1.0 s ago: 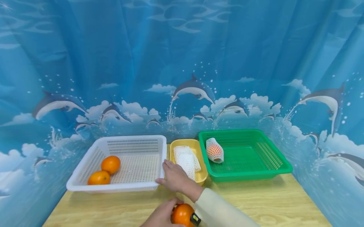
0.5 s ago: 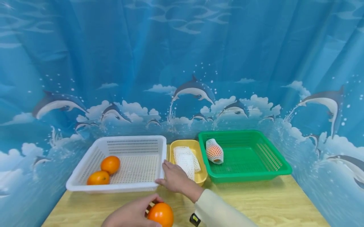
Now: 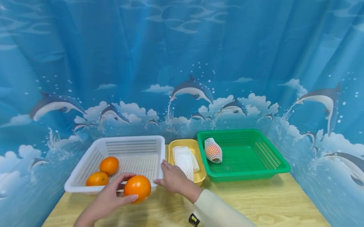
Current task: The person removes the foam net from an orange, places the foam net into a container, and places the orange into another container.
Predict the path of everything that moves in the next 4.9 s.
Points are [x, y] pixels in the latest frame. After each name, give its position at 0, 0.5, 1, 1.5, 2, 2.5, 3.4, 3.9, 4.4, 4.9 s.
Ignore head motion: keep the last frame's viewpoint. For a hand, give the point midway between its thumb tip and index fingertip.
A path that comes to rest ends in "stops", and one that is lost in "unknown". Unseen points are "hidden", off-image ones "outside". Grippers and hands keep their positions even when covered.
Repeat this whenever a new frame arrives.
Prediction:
orange: [138, 189] [122, 164] [117, 167] [113, 168] [115, 177] stops
left hand: [137, 184] [120, 161] [118, 164] [113, 167] [116, 173] [119, 177] [119, 176] [120, 172] [125, 167] [130, 158]
right hand: [157, 172] [158, 172] [158, 172] [157, 172] [157, 172] [158, 172] [158, 172] [158, 172] [158, 172] [171, 172]

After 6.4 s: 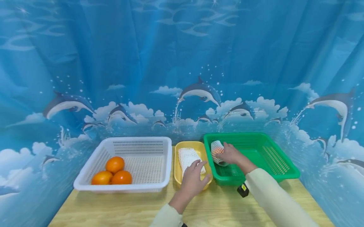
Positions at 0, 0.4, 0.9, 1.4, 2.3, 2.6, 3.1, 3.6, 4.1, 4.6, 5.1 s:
orange: [219, 154] [219, 154] [220, 154] [220, 157] [221, 159] [221, 160] [221, 160] [222, 161] [223, 161] [223, 151] [211, 151]
white foam net: [218, 153] [219, 153] [218, 153] [220, 155] [221, 159] [221, 159] [221, 160] [221, 161] [222, 159] [223, 150] [211, 149]
left hand: [208, 168] [215, 172] [218, 172] [218, 172] [218, 173] [218, 173] [218, 173] [218, 173] [216, 172] [206, 161] [197, 153]
right hand: [221, 148] [222, 149] [221, 150] [222, 150] [222, 156] [222, 155] [221, 157] [220, 158] [223, 157] [224, 149] [211, 149]

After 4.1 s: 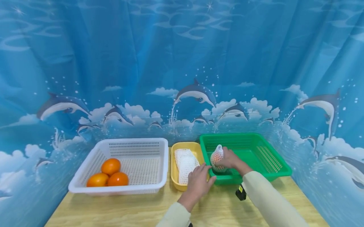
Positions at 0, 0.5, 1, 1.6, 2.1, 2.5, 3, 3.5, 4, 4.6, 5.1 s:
orange: [219, 160] [219, 151] [207, 150] [195, 157] [191, 163] [188, 176] [187, 187] [186, 201] [186, 206] stops
white foam net: [218, 159] [219, 149] [207, 149] [195, 156] [191, 163] [188, 176] [187, 187] [186, 202] [186, 207] stops
left hand: [213, 171] [202, 161] [193, 152] [190, 155] [188, 161] [185, 173] [186, 185] [186, 200] [185, 205] stops
right hand: [218, 157] [220, 149] [207, 148] [195, 156] [190, 164] [186, 176] [185, 190] [183, 203] [184, 208] [186, 207] [187, 211]

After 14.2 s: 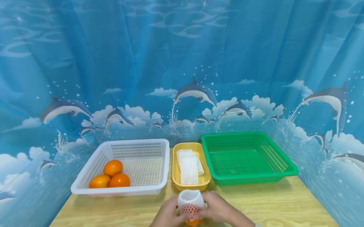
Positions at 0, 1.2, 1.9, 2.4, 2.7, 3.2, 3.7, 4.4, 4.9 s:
white foam net: [191, 203] [192, 199] [198, 196] [198, 180] [194, 167] [188, 164] stops
left hand: [191, 207] [192, 207] [194, 211] [194, 214] [194, 216] stops
right hand: [193, 212] [195, 211] [196, 198] [197, 184] [195, 176] [193, 162] [191, 164] [187, 173] [184, 178]

